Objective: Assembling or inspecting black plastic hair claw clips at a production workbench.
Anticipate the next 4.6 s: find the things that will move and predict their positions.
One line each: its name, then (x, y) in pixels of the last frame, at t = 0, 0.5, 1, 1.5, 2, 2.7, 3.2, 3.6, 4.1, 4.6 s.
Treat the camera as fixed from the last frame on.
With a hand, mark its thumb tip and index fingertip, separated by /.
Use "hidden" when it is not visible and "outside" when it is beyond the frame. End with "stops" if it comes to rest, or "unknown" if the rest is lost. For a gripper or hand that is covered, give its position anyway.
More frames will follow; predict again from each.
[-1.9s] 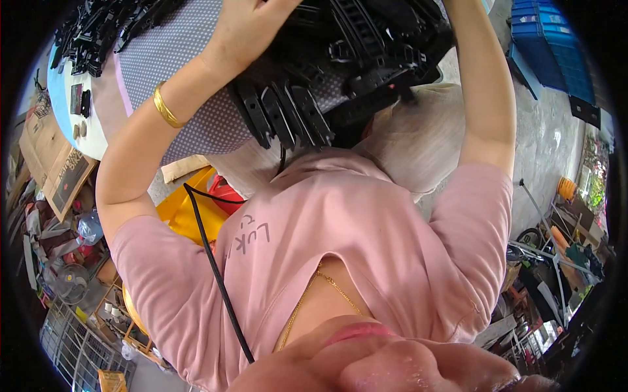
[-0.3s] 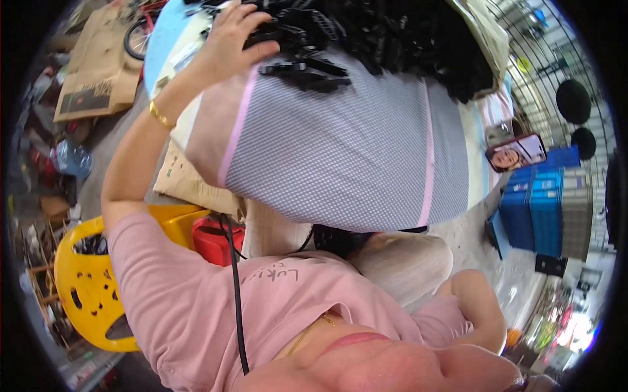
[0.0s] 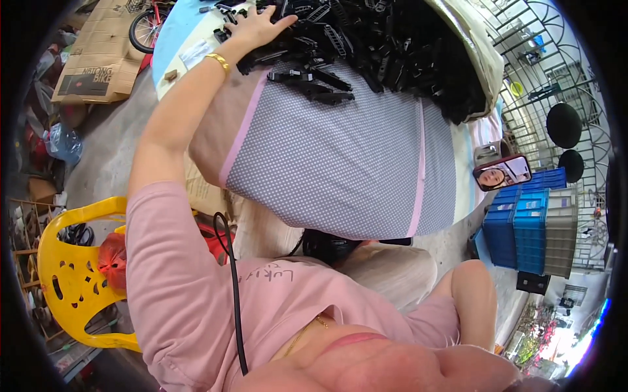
heap of black plastic parts: (299, 34) (324, 49) (332, 54) (320, 58) (332, 61) (377, 33) stops
left hand: (295, 21)/(272, 4) (377, 51)/(354, 24) (384, 44)/(358, 19) (297, 9)/(289, 6) (341, 26)/(334, 17) (350, 124)/(369, 127) (386, 105)/(395, 101) (400, 78)/(407, 78) (398, 111)/(400, 104) (391, 103)/(394, 89)
right hand: (497, 355)/(486, 359) (482, 356)/(469, 360) (488, 350)/(475, 355) (481, 352)/(467, 358) (420, 336)/(400, 339) (425, 104)/(423, 89) (418, 96)/(425, 88) (419, 102)/(422, 89) (402, 110)/(411, 92) (406, 109)/(414, 93)

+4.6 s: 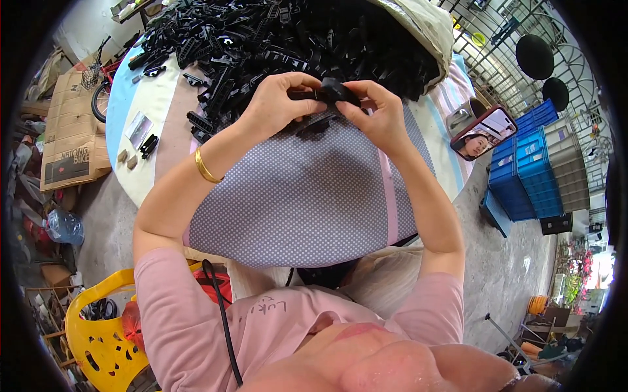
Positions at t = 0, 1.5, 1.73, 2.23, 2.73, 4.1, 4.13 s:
black plastic clip: (329, 94) (339, 98) (345, 125) (347, 185) stops
left hand: (318, 109)/(319, 92) (328, 101)/(331, 82) (335, 124)/(341, 114) (322, 137)/(328, 111) (337, 125)/(335, 101) (326, 121)/(319, 98) (325, 121)/(317, 97)
right hand: (339, 108)/(341, 87) (340, 113)/(344, 94) (382, 73)/(365, 69) (388, 78)/(389, 67) (375, 76)/(385, 73) (336, 109)/(333, 94) (333, 111)/(330, 98)

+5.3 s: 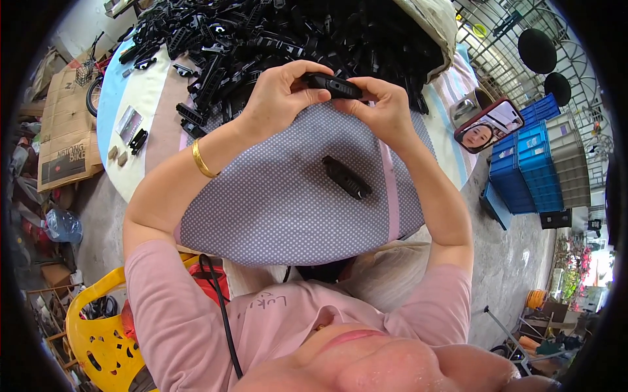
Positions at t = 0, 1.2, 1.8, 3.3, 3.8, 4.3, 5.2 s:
black plastic clip: (332, 85) (336, 178) stops
black plastic clip: hidden (360, 65) (349, 74) (350, 149) (350, 162) stops
black plastic clip: hidden hidden hidden hidden (359, 91) (342, 77) (347, 73)
left hand: (325, 94)/(329, 75) (343, 76)/(346, 66) (335, 79)/(337, 60) (338, 147)/(339, 133) (346, 90)/(357, 79) (333, 89)/(339, 66) (329, 56)/(341, 61)
right hand: (334, 106)/(339, 87) (392, 56)/(384, 50) (367, 70)/(349, 67) (403, 72)/(413, 69) (391, 73)/(403, 62) (353, 86)/(358, 62) (356, 86)/(359, 61)

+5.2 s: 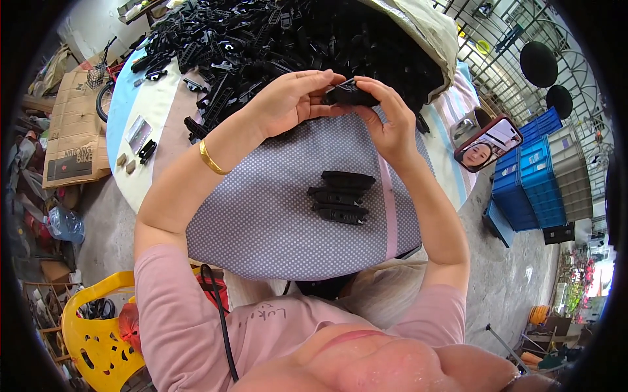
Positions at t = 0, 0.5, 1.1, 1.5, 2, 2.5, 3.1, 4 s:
black plastic clip: (348, 95) (351, 89) (344, 100) (350, 98) (360, 171) (369, 163) stops
left hand: (331, 78)/(343, 83) (339, 98)/(345, 82) (341, 104)/(338, 84) (338, 103)/(337, 82) (351, 168)/(348, 156) (325, 110)/(332, 88) (329, 77)/(333, 79) (344, 99)/(345, 79)
right hand: (357, 107)/(360, 83) (361, 102)/(367, 86) (345, 117)/(354, 94) (342, 119)/(351, 98) (406, 108)/(418, 101) (372, 100)/(364, 92) (347, 107)/(346, 85) (358, 111)/(358, 101)

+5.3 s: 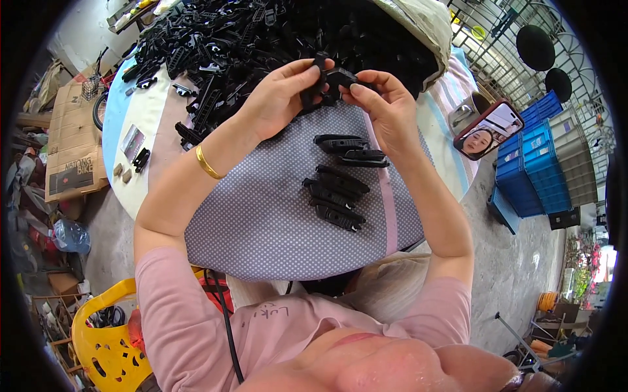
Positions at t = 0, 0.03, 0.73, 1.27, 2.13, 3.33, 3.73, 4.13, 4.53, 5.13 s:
black plastic clip: (326, 79) (329, 80) (338, 93) (338, 85) (343, 160) stops
black plastic clip: hidden hidden hidden hidden (329, 86) (328, 100) (329, 100) (336, 100) (350, 114) hidden
left hand: (312, 67)/(324, 66) (315, 71)/(327, 66) (332, 96)/(330, 76) (330, 93)/(330, 71) (317, 94)/(314, 89) (319, 77)/(325, 90) (335, 102)/(334, 97) (329, 109)/(334, 90) (341, 129)/(349, 109) (273, 149)/(294, 136)
right hand: (354, 89)/(355, 71) (352, 89)/(354, 71) (338, 106)/(342, 83) (338, 108)/(345, 86) (400, 82)/(410, 81) (347, 111)/(335, 85) (342, 115)/(331, 89) (343, 122)/(344, 91) (387, 75)/(378, 63) (385, 107)/(389, 97)

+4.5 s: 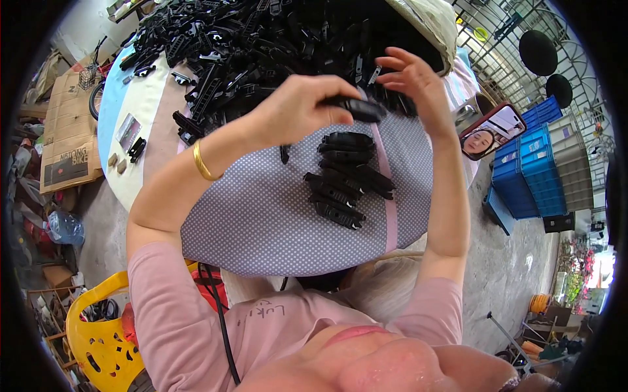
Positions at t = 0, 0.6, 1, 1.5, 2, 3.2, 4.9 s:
black plastic clip: (285, 152) (289, 142) (326, 73) (333, 89) (330, 100) (339, 102) (353, 159)
left hand: (346, 123)/(355, 103) (274, 140)/(296, 128) (317, 73)/(330, 71) (325, 81)/(333, 74) (320, 81)/(331, 85) (331, 114)/(336, 95) (310, 64)/(317, 70)
right hand: (394, 70)/(385, 58) (389, 102)/(393, 93) (389, 92)/(390, 78) (350, 100)/(347, 77) (352, 110)/(341, 88) (347, 118)/(347, 92) (379, 80)/(387, 55)

